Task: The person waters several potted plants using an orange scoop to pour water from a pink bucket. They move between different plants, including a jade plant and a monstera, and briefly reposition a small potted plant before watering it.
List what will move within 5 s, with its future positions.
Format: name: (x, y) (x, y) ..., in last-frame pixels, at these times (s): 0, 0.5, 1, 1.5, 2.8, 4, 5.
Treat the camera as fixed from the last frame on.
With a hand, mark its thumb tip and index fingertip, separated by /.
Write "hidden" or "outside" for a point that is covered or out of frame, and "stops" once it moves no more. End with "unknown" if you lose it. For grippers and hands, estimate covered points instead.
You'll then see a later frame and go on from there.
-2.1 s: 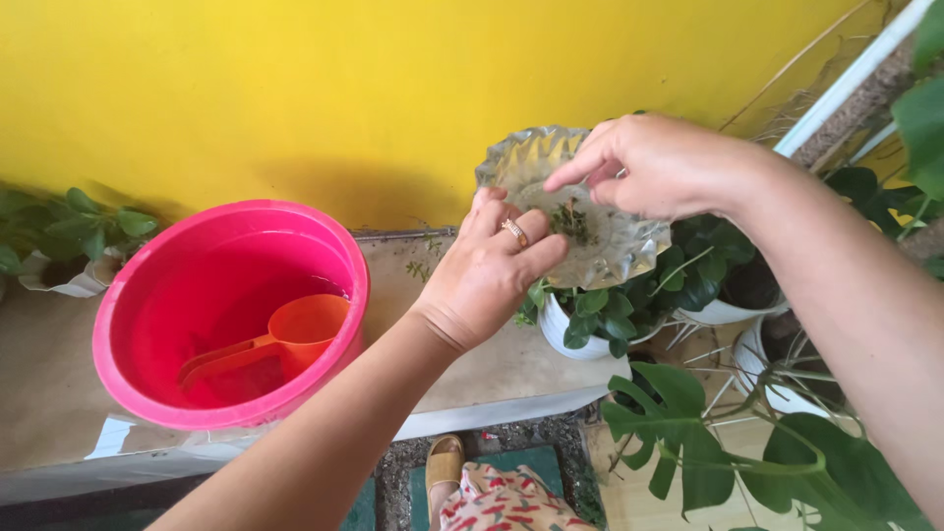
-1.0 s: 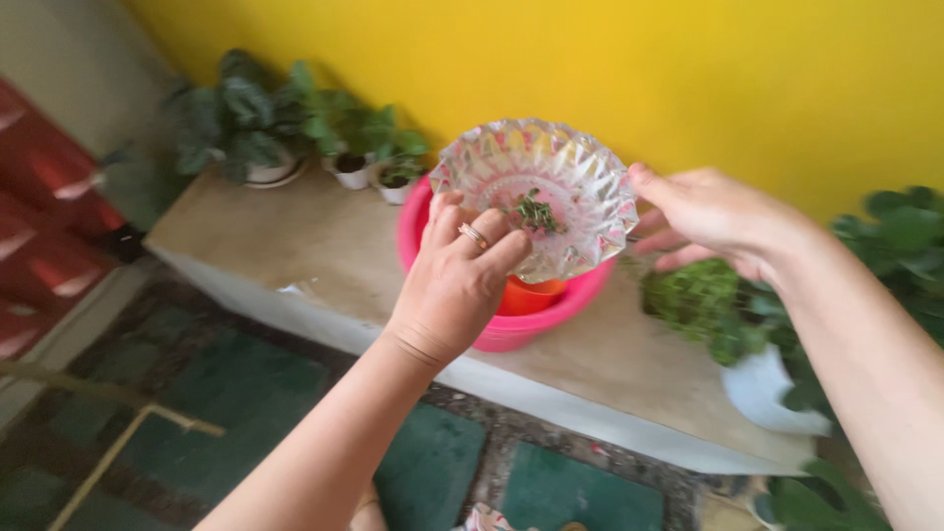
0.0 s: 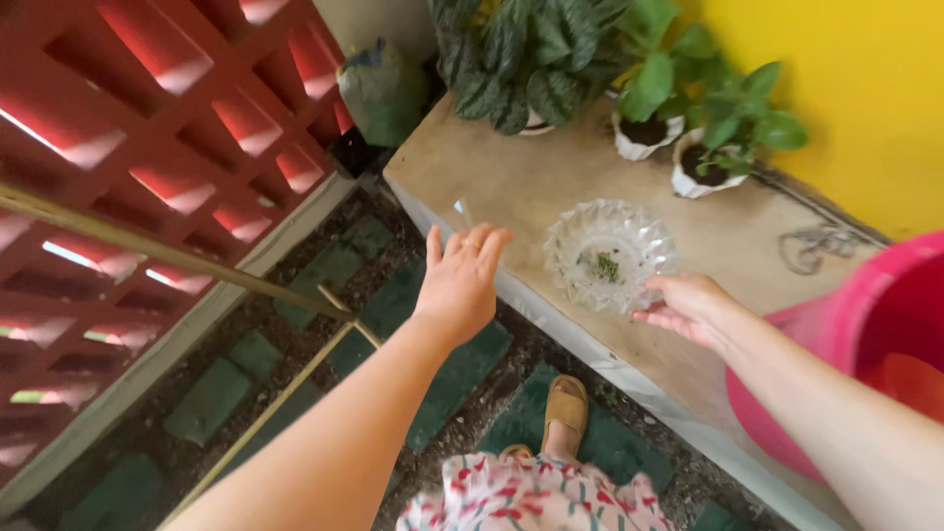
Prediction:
clear glass dish: (609, 255) (584, 245) (575, 251) (573, 257) (573, 257) hidden hidden
orange plastic scoop: (907, 383) hidden hidden hidden (774, 393) hidden hidden
left hand: (477, 279)/(504, 235) (499, 239)/(523, 213) (524, 231)/(551, 208) (533, 239)/(562, 221) (597, 281)/(637, 263) outside outside
right hand: (647, 281)/(641, 285) (612, 278)/(612, 279) (605, 287)/(609, 285) (744, 225)/(735, 218) (760, 394)/(753, 405) unknown

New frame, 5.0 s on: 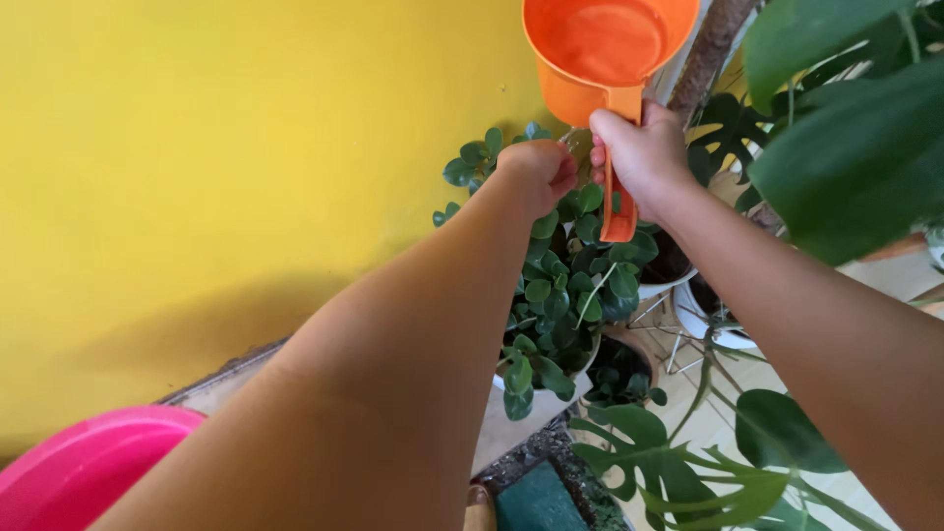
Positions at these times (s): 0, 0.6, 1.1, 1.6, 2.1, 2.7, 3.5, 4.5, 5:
orange plastic scoop: (609, 59) (608, 47) (612, 56) (601, 62) (596, 81) (611, 111) (599, 140) (637, 152) (637, 158)
left hand: (562, 147)/(563, 152) (560, 151)/(565, 151) (575, 165)/(583, 160) (584, 167)/(590, 174) (596, 172)/(595, 171) (526, 229)/(503, 228) (525, 231)/(526, 232) (565, 215)/(566, 215) (510, 254)/(498, 250)
right hand: (595, 120)/(599, 121) (593, 110)/(598, 104) (594, 120)/(603, 107) (597, 135)/(599, 122) (600, 156)/(606, 149) (618, 166)/(626, 179) (609, 195)/(613, 211) (643, 194)/(643, 212) (643, 201)/(650, 212)

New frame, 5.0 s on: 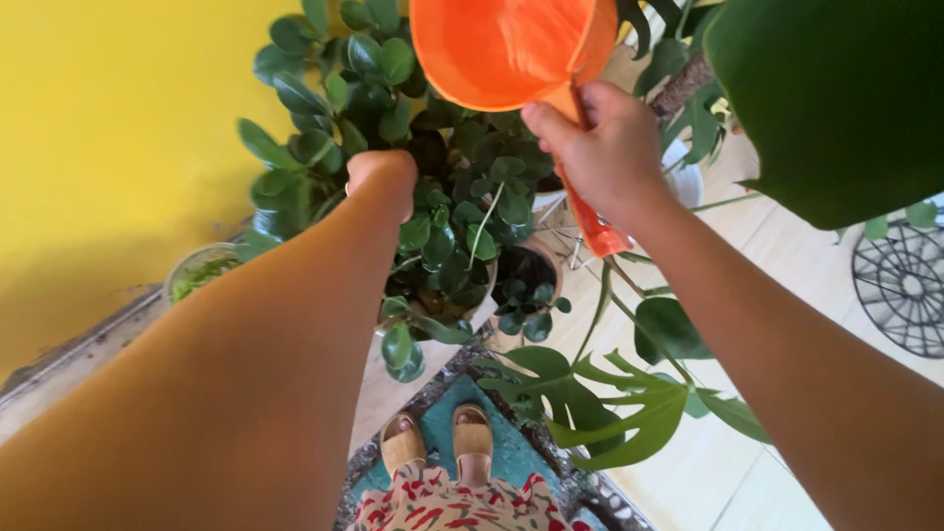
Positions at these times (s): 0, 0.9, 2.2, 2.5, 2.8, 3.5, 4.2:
orange plastic scoop: (513, 47) (522, 61) (483, 118) (472, 116) (499, 79) (497, 77) (474, 117)
left hand: (397, 182)/(382, 180) (416, 141)/(412, 159) (440, 186)/(440, 155) (453, 190)/(443, 167) (422, 181)/(427, 174) (368, 194)/(377, 187) (455, 255)/(428, 189)
right hand: (532, 109)/(543, 117) (532, 132)/(545, 133) (535, 154)/(553, 142) (518, 165)/(534, 143) (517, 169)/(540, 166) (531, 159)/(533, 172) (510, 199)/(514, 189)

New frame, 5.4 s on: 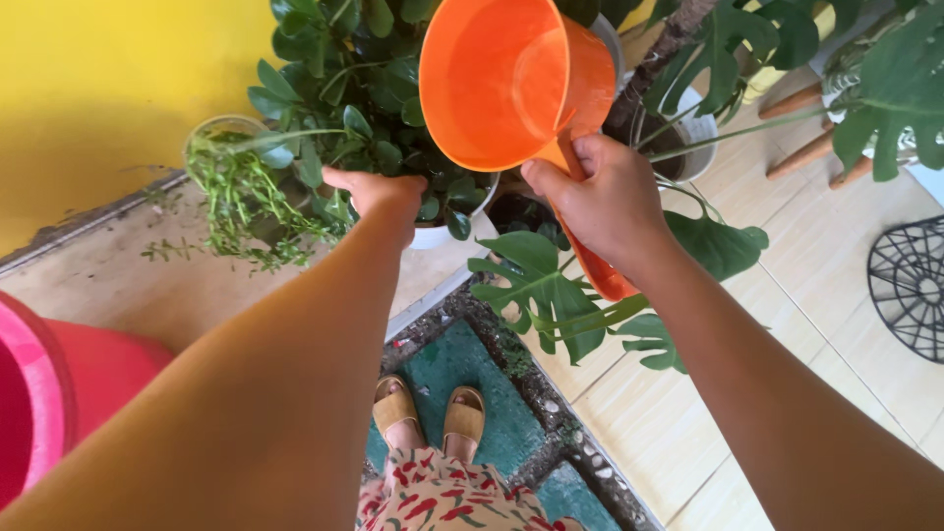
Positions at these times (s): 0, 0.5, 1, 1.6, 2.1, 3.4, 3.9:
orange plastic scoop: (515, 89) (512, 96) (522, 92) (509, 86) (538, 98) (520, 73) (541, 56)
left hand: (424, 185)/(329, 173) (434, 141)/(400, 154) (392, 176)/(401, 182) (433, 177)/(441, 161) (340, 182)/(328, 151) (380, 193)/(360, 93) (407, 146)/(407, 167)
right hand: (534, 169)/(544, 165) (523, 177)/(540, 169) (536, 176)/(551, 173) (532, 168)/(535, 178) (558, 184)/(553, 189) (515, 184)/(539, 188) (528, 161)/(546, 166)

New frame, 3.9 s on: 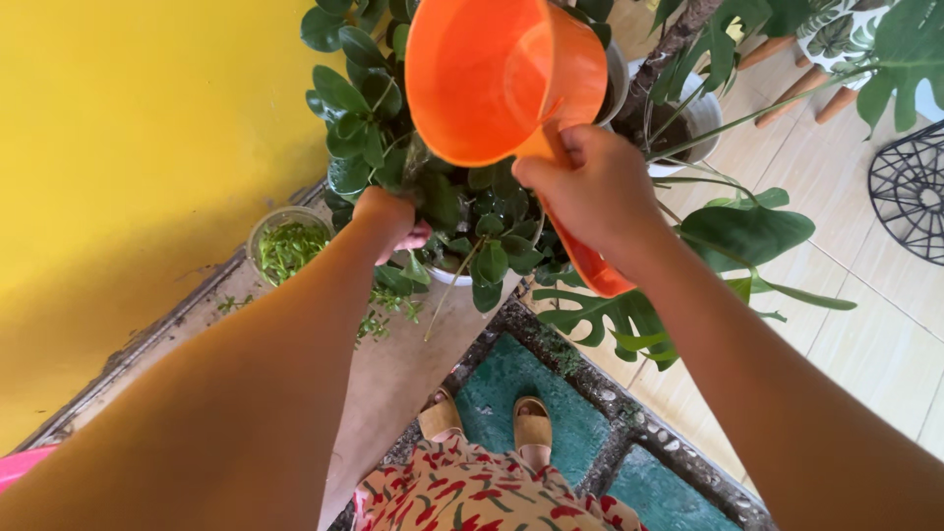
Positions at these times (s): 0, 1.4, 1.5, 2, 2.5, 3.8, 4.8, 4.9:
orange plastic scoop: (504, 81) (573, 50) (572, 45) (534, 50) (529, 42) (561, 57) (417, 61) (416, 56)
left hand: (412, 194)/(418, 212) (427, 163)/(427, 137) (418, 121)/(391, 96) (451, 92)/(438, 111) (416, 150)/(395, 160) (368, 36)/(359, 54) (377, 180)/(381, 182) (377, 169)/(385, 171)
right hand: (523, 171)/(540, 169) (585, 124)/(601, 129) (588, 114)/(593, 126) (555, 99)/(592, 77) (560, 84)/(576, 87) outside (458, 144)/(486, 106) (458, 134)/(481, 118)

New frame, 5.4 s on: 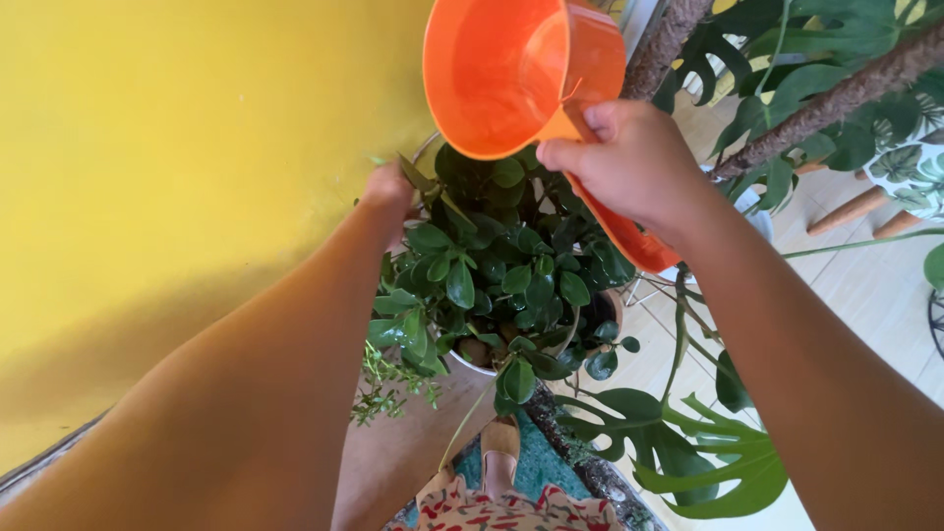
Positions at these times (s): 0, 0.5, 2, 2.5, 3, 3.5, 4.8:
orange plastic scoop: (522, 74) (590, 102) (729, 88) (722, 107) (735, 126) (728, 148) (668, 95)
left hand: (406, 170)/(419, 180) (460, 151)/(476, 148) (487, 143)/(464, 139) (565, 205)/(602, 154) (558, 234)/(601, 200) (516, 217)/(532, 219) (475, 201)/(500, 178)
right hand: (547, 156)/(560, 152) (613, 194)/(642, 174) (724, 176)/(737, 185) (711, 210)/(735, 225) (704, 237)/(739, 244) (691, 257)/(727, 249) (652, 248)/(701, 192)

